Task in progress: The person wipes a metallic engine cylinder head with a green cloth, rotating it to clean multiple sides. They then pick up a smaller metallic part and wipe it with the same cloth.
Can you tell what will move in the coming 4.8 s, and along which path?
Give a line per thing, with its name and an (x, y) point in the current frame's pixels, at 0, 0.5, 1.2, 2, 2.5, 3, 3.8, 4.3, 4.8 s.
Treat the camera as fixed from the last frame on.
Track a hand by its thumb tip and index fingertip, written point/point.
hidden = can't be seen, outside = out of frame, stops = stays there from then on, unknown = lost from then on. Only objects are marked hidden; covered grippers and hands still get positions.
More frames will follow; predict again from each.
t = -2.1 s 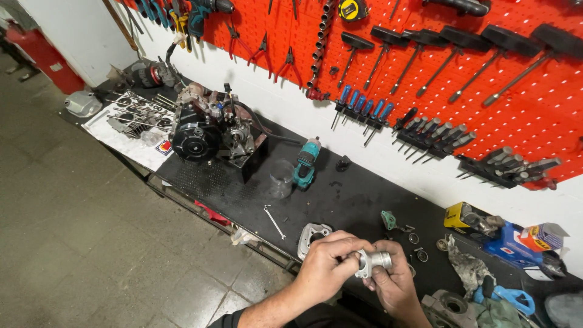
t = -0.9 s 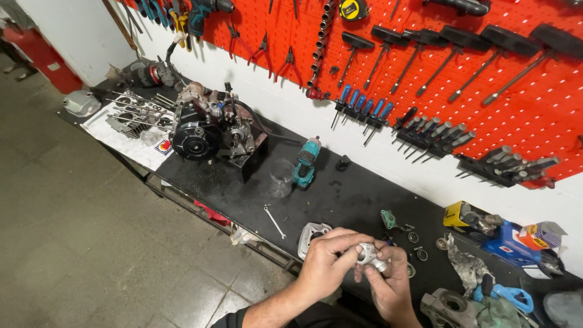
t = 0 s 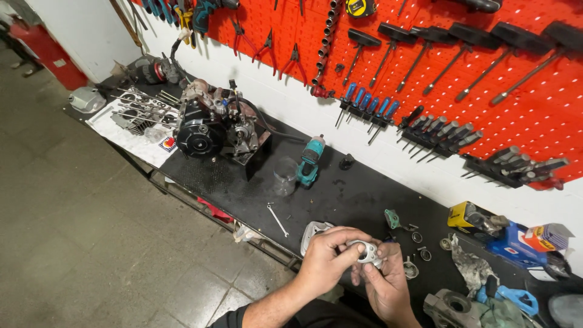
small silver flanged intake pipe: (367, 253) (368, 255) (367, 253) (367, 252) (365, 255) (371, 253) (361, 262) (364, 261) (360, 265)
left hand: (363, 247)/(368, 240) (359, 245)/(369, 242) (360, 245)/(365, 237) (358, 245)/(362, 231) (353, 245)/(348, 240) (334, 240)/(338, 235) (346, 258)/(362, 251) (346, 259)/(357, 244) (348, 257)/(359, 250)
right hand: (367, 264)/(377, 254) (365, 266)/(377, 256) (362, 264)/(377, 258) (373, 261)/(379, 248) (374, 264)/(377, 249) (378, 261)/(383, 243) (355, 272)/(367, 249) (362, 271)/(372, 252) (354, 277)/(365, 258)

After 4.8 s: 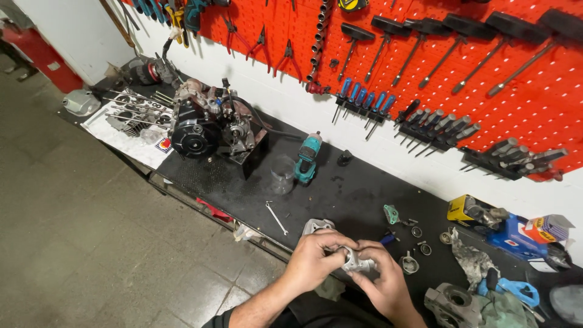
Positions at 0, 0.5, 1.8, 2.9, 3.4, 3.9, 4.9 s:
small silver flanged intake pipe: (356, 261) (354, 262) (350, 276) (353, 273) (352, 276) (357, 272) (351, 278)
left hand: (344, 254)/(355, 247) (347, 255)/(346, 245) (342, 264)/(346, 262) (342, 257)/(342, 247) (339, 262)/(343, 258) (339, 259)/(336, 251) (342, 272)/(348, 265)
right hand: (352, 274)/(362, 255) (352, 275)/(363, 260) (350, 289)/(364, 272) (354, 287)/(367, 271) (352, 290)/(364, 273) (356, 288)/(371, 270) (354, 290)/(364, 275)

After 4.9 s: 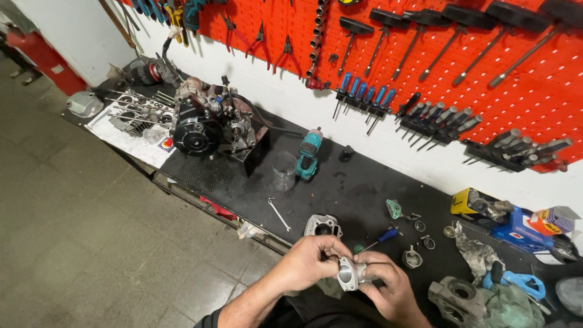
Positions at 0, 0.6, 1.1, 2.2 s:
small silver flanged intake pipe: (352, 273) (354, 272) (353, 274) (366, 281)
left hand: (343, 268)/(349, 260) (341, 263)/(352, 257) (343, 261)/(351, 259) (351, 285)/(352, 267)
right hand: (355, 286)/(365, 271) (356, 285)/(370, 271) (359, 284)/(362, 271) (366, 294)/(380, 278)

